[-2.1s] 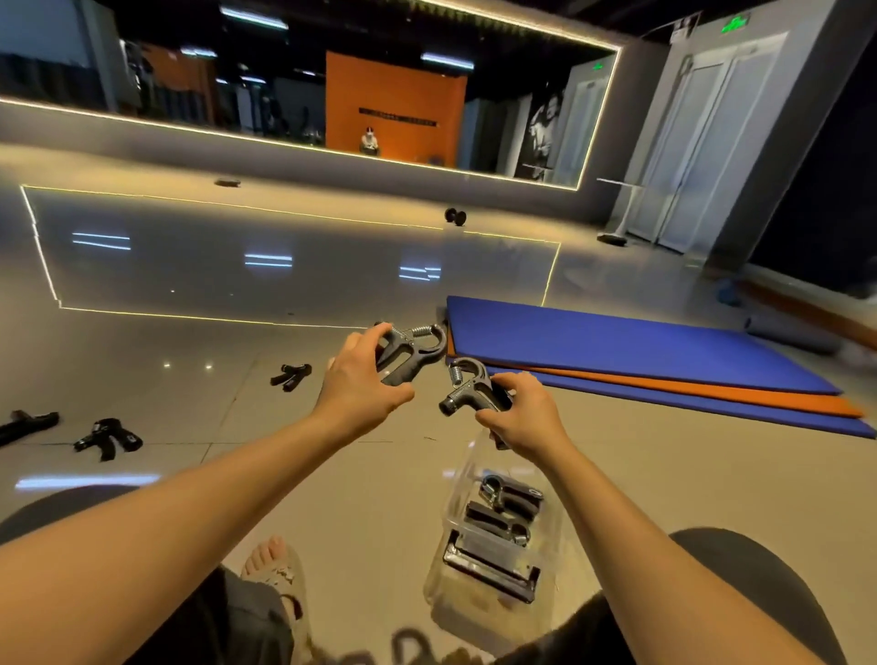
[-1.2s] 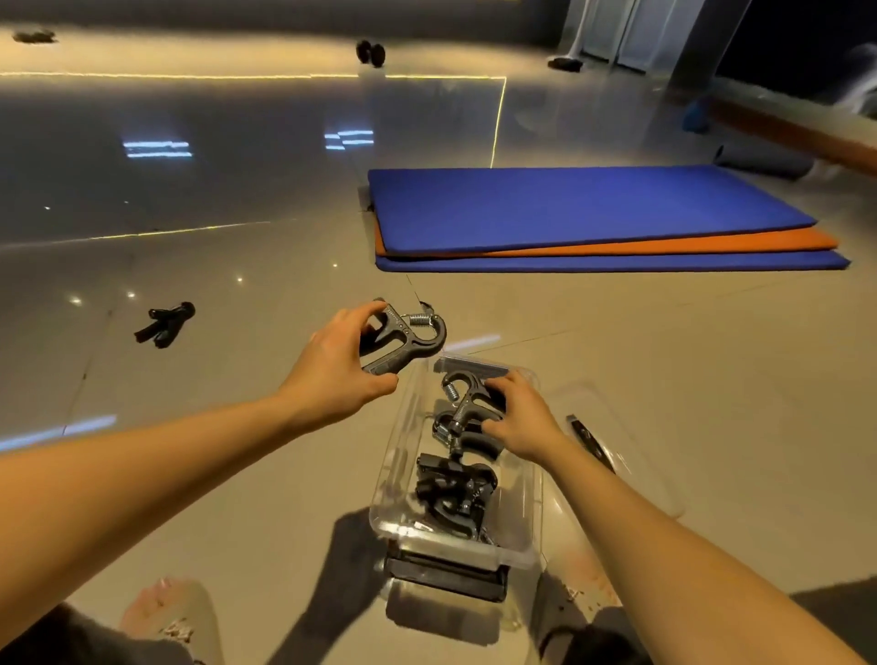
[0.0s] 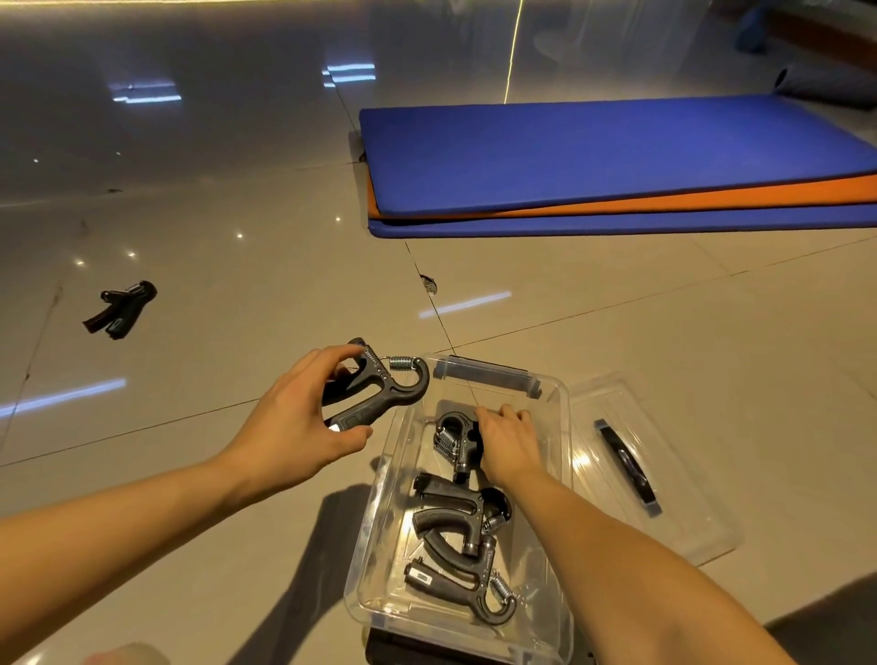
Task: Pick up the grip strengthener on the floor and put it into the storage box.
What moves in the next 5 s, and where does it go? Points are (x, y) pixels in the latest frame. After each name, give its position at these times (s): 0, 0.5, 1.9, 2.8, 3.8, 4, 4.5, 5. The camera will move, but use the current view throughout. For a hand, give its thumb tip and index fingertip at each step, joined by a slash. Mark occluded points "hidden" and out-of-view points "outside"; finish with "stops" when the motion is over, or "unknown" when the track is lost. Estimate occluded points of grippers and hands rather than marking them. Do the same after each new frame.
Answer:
grey-black grip strengthener: (377, 385) (390, 398) (454, 374) (448, 444) (450, 501) (450, 504) (449, 514) (360, 618)
left hand: (370, 426)/(363, 348) (381, 438)/(381, 349) (443, 390)/(447, 311) (448, 474)/(445, 401) (371, 578)/(391, 441) (369, 578)/(391, 443) (368, 582)/(388, 445) (98, 547)/(94, 473)
right hand: (496, 456)/(481, 417) (458, 364)/(456, 377) (522, 342)/(518, 352) (448, 473)/(452, 401) (452, 516)/(458, 471) (453, 515)/(457, 468) (458, 481)/(472, 443) (172, 418)/(190, 382)

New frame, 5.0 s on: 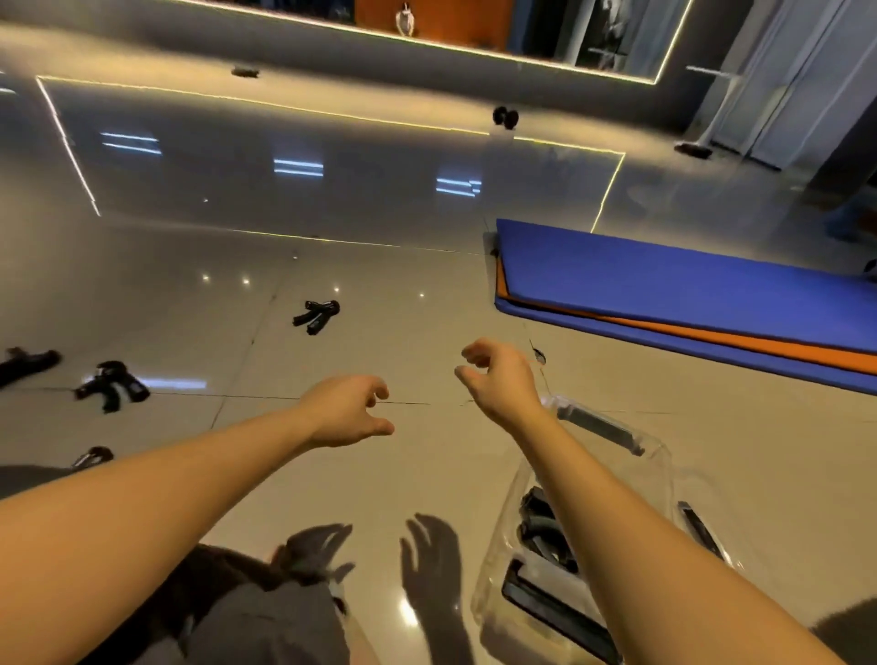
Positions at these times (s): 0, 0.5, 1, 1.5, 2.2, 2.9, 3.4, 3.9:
grey-black grip strengthener: (112, 387) (112, 387) (112, 387) (115, 374) (173, 361) (211, 359) (258, 307) (371, 343)
grey-black grip strengthener: (317, 315) (317, 315) (317, 315) (317, 307) (293, 328) (296, 356) (364, 297) (493, 315)
left hand: (397, 428)/(387, 391) (147, 358)/(129, 345) (129, 369)/(94, 365) (164, 376)/(106, 376) (192, 382)/(162, 375) (225, 376)/(204, 370) (273, 338)/(245, 307) (379, 390)/(355, 326)
right hand: (458, 367)/(463, 352) (274, 338)/(292, 328) (252, 311)/(276, 299) (277, 317)/(308, 302) (278, 341)/(288, 338) (287, 364)/(298, 351) (346, 304)/(368, 288) (475, 341)/(504, 322)

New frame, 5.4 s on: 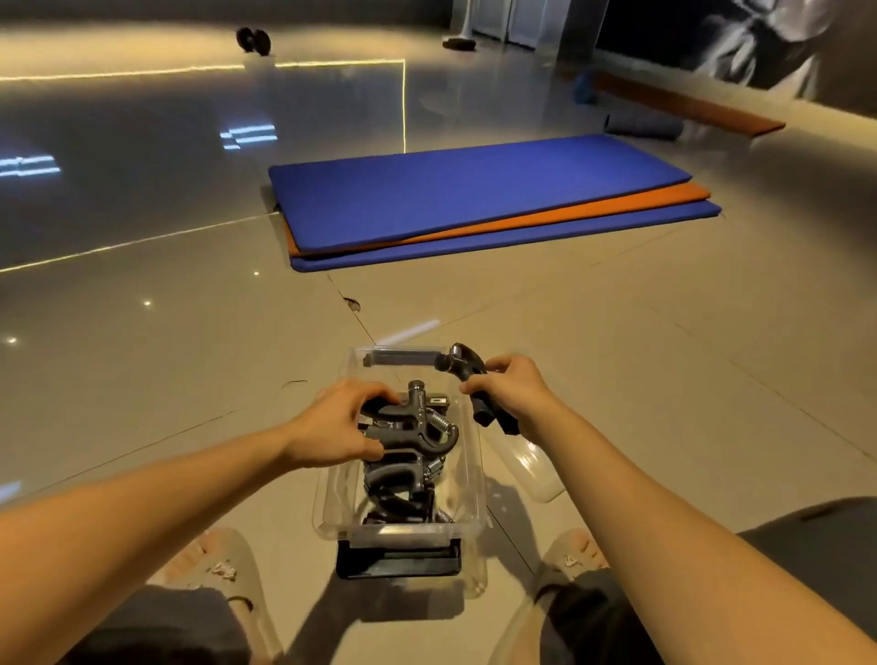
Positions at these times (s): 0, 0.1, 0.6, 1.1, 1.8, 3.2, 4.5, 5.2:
grey-black grip strengthener: (411, 425) (410, 438) (421, 482) (420, 500) (408, 503) (408, 503) hidden hidden
grey-black grip strengthener: (474, 380) (473, 373) (474, 381) (464, 374) (466, 363) (436, 378) (422, 501) (402, 505)
left hand: (393, 449)/(405, 409) (395, 461)/(403, 423) (395, 507)/(414, 476) (405, 524)/(420, 482) (429, 433)/(430, 418) (435, 408)/(431, 371) (411, 525)/(422, 492) (416, 473)/(416, 450)
right hand: (461, 392)/(481, 373) (459, 388)/(480, 367) (462, 393)/(489, 372) (455, 387)/(480, 365) (456, 376)/(484, 351) (467, 368)/(462, 370) (466, 410)/(474, 386) (471, 405)/(480, 380)

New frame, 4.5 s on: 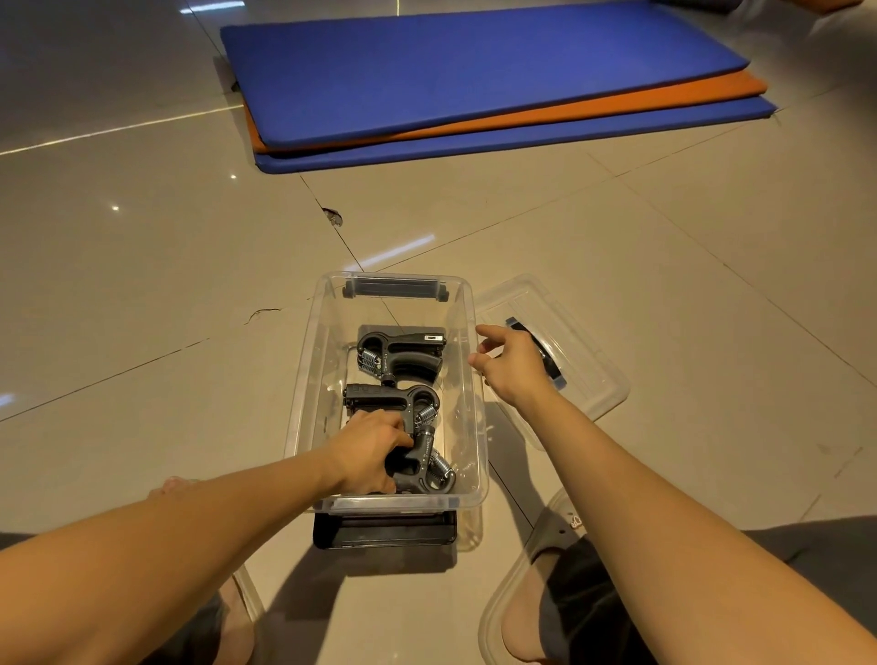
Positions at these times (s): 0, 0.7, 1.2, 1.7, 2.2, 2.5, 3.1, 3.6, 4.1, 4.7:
grey-black grip strengthener: (414, 459) (391, 463) stops
left hand: (401, 484)/(414, 445) (408, 432)/(408, 403) (70, 428)/(71, 403) unknown
right hand: (468, 355)/(479, 325) (476, 351)/(487, 321) (225, 353)/(219, 306) outside outside outside outside outside outside outside

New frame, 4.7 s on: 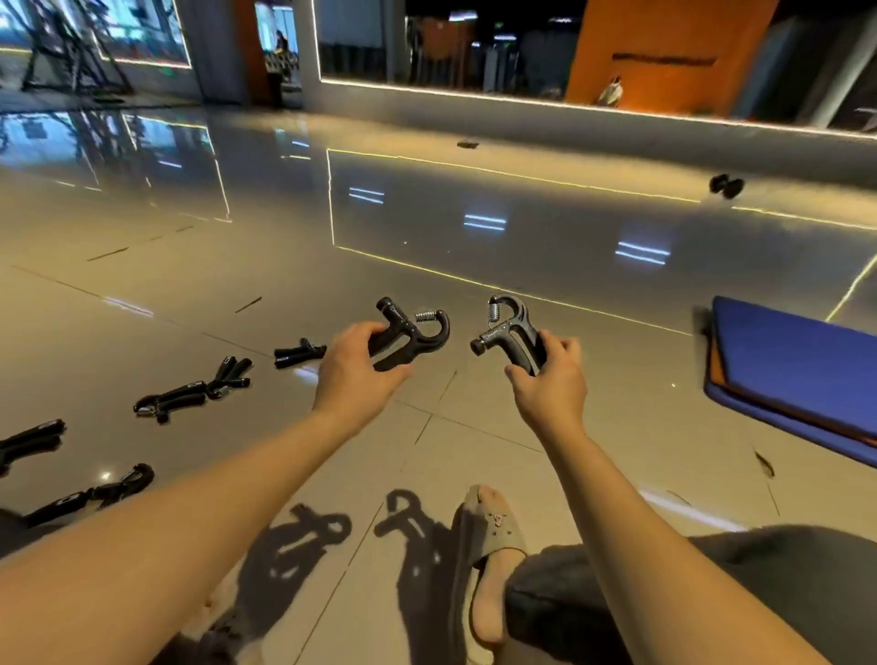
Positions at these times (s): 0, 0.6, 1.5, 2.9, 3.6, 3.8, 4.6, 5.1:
grey-black grip strengthener: (408, 333) (698, 361) outside outside outside outside outside outside
grey-black grip strengthener: (508, 333) outside outside (836, 631) (863, 643) stops
left hand: (413, 366)/(388, 333) (704, 413)/(673, 364) outside outside outside outside outside outside
right hand: (508, 362)/(530, 336) outside outside outside/(875, 638) outside outside outside outside

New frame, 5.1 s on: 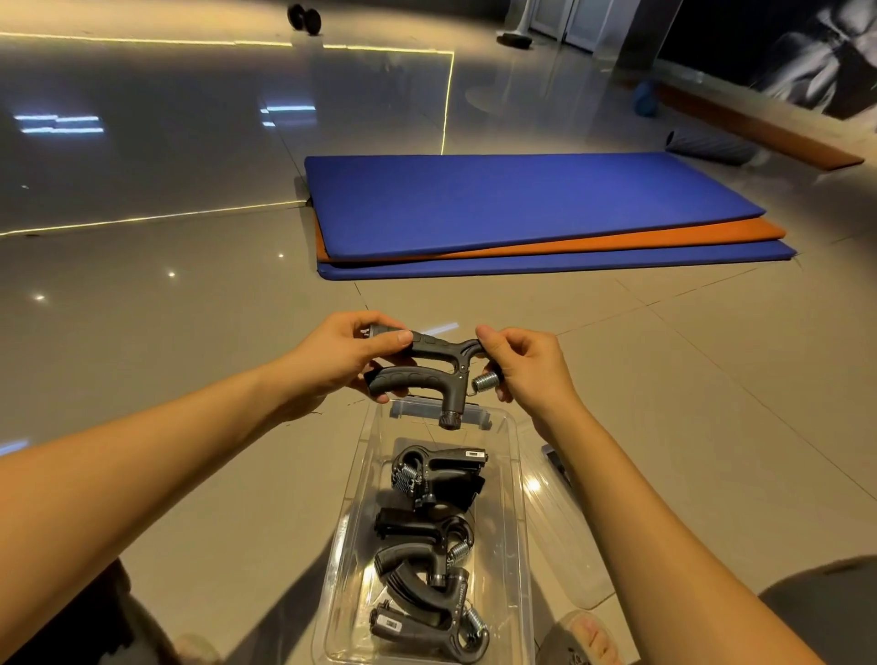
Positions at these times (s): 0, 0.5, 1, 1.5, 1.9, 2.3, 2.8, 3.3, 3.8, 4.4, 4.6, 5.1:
grey-black grip strengthener: (430, 373) (419, 416) (421, 524) (414, 540) (416, 540) (415, 539) (413, 537) (413, 537) hidden hidden hidden hidden
left hand: (409, 333)/(414, 335) (397, 381)/(404, 394) (352, 544)/(365, 431) (354, 546)/(368, 430) (352, 546)/(366, 429) (352, 547)/(367, 430) (335, 548)/(344, 441) outside/(77, 619) unknown
right hand: (483, 327)/(477, 354) (414, 437)/(418, 388) (419, 530)/(426, 486) (416, 546)/(420, 502) (422, 548)/(422, 500) (415, 535)/(414, 496) (439, 471)/(434, 446) (192, 551)/(180, 533) unknown

